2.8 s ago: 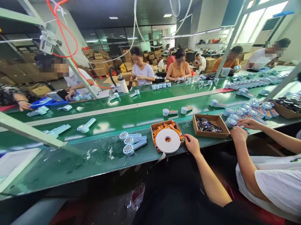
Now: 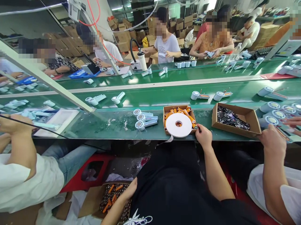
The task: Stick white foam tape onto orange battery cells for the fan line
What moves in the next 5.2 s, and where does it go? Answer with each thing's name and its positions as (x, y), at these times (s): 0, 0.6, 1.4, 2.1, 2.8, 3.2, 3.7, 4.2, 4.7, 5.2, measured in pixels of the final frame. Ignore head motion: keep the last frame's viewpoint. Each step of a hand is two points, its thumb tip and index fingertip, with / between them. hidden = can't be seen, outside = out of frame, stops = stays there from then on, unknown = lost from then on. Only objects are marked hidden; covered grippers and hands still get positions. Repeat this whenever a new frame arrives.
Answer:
white foam tape roll: (179, 125) (180, 122) (148, 119) (164, 122) (169, 123) (178, 119) stops
orange battery cell: hidden hidden hidden (179, 103) (188, 106) (199, 100) (203, 106) (174, 84) (175, 92) (179, 94)
light blue fan housing: (118, 97) (118, 97) (118, 97) (118, 97) (118, 97) (118, 97) (139, 93) (170, 93) (171, 94) (174, 96)
left hand: (148, 181)/(149, 175) (169, 132)/(181, 124) (151, 130)/(149, 118) (155, 131)/(166, 124) (168, 133)/(173, 123) (169, 120)/(172, 113) (139, 98)/(139, 96) (168, 101)/(171, 102) (173, 96)/(173, 97) (175, 95)/(176, 97)
right hand: (197, 128)/(195, 125) (198, 126)/(196, 125) (179, 120)/(179, 118) (184, 113)/(179, 111) (192, 115)/(200, 107) (212, 106)/(223, 98) (215, 121)/(227, 115) (177, 94)/(176, 89) (177, 100)/(174, 97) (181, 101)/(179, 98)

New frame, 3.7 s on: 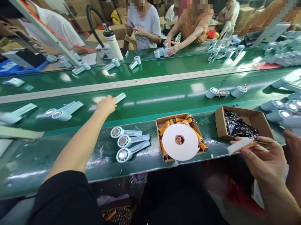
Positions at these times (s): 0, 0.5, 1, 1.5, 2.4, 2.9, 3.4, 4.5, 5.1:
white foam tape roll: (180, 141) (180, 141) (180, 141) (180, 141) (180, 141) (174, 132) (149, 122) (162, 140) (182, 145)
orange battery cell: (245, 147) (172, 91) (172, 99) (176, 100) (186, 99) (216, 113) stops
orange battery cell: hidden hidden hidden hidden hidden hidden hidden (192, 142) (270, 117)
light blue fan housing: (116, 100) (163, 100) (166, 102) (169, 102) (178, 97) (211, 115) stops
left hand: (117, 106)/(117, 101) (159, 106)/(163, 106) (165, 99)/(166, 99) (168, 97)/(168, 98) (175, 99)/(174, 95) (175, 150)/(183, 134) (152, 142)/(149, 126) (152, 153)/(169, 146) (180, 169)/(188, 152)
right hand: (242, 150)/(260, 140) (173, 99)/(172, 92) (171, 105)/(168, 101) (176, 105)/(173, 100) (187, 97)/(183, 93) (201, 157)/(192, 140) (182, 135)/(174, 130) (191, 152)/(188, 144) (265, 120)/(262, 108)

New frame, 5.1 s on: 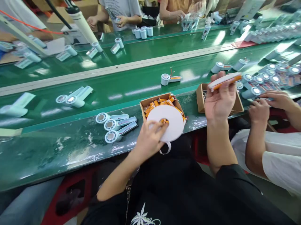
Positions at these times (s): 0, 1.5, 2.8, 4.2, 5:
white foam tape roll: (165, 122) (158, 114) (158, 114) (146, 111) (152, 115)
orange battery cell: (226, 82) (193, 117) hidden (186, 75) (186, 75)
light blue fan housing: (110, 117) (116, 114) (150, 85) (181, 73) (181, 73)
left hand: (164, 141)/(168, 125) (116, 117)/(114, 121) (129, 79)/(123, 76) (142, 124)/(147, 113) (147, 128)/(155, 118)
right hand: (221, 84)/(222, 76) (190, 120)/(194, 107) (153, 89)/(154, 89) (156, 154)/(160, 158) (192, 105)/(185, 104)

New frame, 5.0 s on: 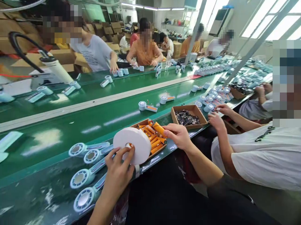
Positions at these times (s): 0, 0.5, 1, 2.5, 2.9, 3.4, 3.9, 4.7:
white foam tape roll: (132, 146) (134, 148) hidden (139, 150) stops
orange battery cell: (159, 129) (153, 139) (163, 130) (137, 156) (153, 147) (144, 113) (120, 114) hidden
light blue fan housing: (86, 149) (86, 149) (86, 149) (86, 149) (92, 149) (105, 122) (117, 117) (121, 115)
light blue fan housing: (7, 147) (7, 147) (7, 147) (7, 147) (7, 147) (7, 147) (7, 147) (38, 132)
right hand: (163, 130)/(159, 129) (158, 140)/(153, 140) (156, 136)/(155, 129) (154, 155)/(142, 152) (157, 152)/(157, 139) (146, 119)/(147, 107) (122, 117)/(120, 114) (125, 118)/(128, 119)

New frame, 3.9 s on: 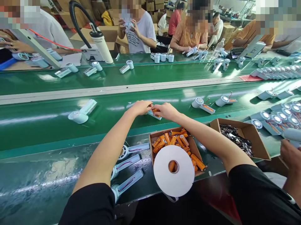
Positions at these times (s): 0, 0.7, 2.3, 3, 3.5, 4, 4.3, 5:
white foam tape roll: (174, 170) (174, 170) (125, 164) (150, 168) (151, 171) (157, 170) (174, 184) (173, 162)
orange battery cell: (156, 111) hidden (194, 118) stops
orange battery cell: hidden hidden hidden (189, 163) (185, 164) (204, 159) (218, 155) (216, 164)
light blue fan housing: (150, 112) (155, 110) (188, 115) stops
light blue fan housing: (82, 112) (86, 114) (134, 141) stops
left hand: (150, 108)/(150, 109) (86, 109)/(85, 111) (137, 183)/(132, 176) (141, 187)/(155, 177) (143, 188)/(162, 181) (147, 192)/(173, 187) (169, 198)/(183, 187) (134, 140)/(133, 134)
right hand: (155, 113)/(152, 109) (157, 114)/(158, 114) (170, 174)/(165, 167) (191, 179)/(181, 156) (185, 181)/(177, 160) unknown

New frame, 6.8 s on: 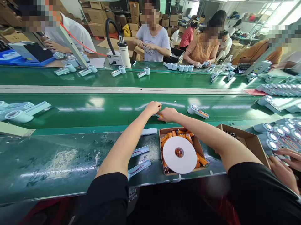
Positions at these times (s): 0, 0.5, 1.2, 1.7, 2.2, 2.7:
white foam tape roll: (179, 154) (179, 154) (179, 154) (177, 153) (143, 147) (166, 159)
orange battery cell: (160, 116) (167, 116) (183, 117) (192, 122) stops
orange battery cell: hidden hidden hidden hidden (195, 158) (208, 148)
light blue fan housing: (157, 114) (169, 118) (179, 115) (186, 120) stops
left hand: (158, 108)/(159, 111) (163, 109)/(161, 106) (167, 108)/(168, 107) (170, 171)/(178, 156) (150, 166)/(149, 149) (159, 171)/(170, 163)
right hand: (157, 119)/(158, 115) (251, 153)/(239, 145) (254, 149)/(250, 151) (212, 175)/(203, 167) (188, 161)/(183, 155) (210, 154)/(214, 147)

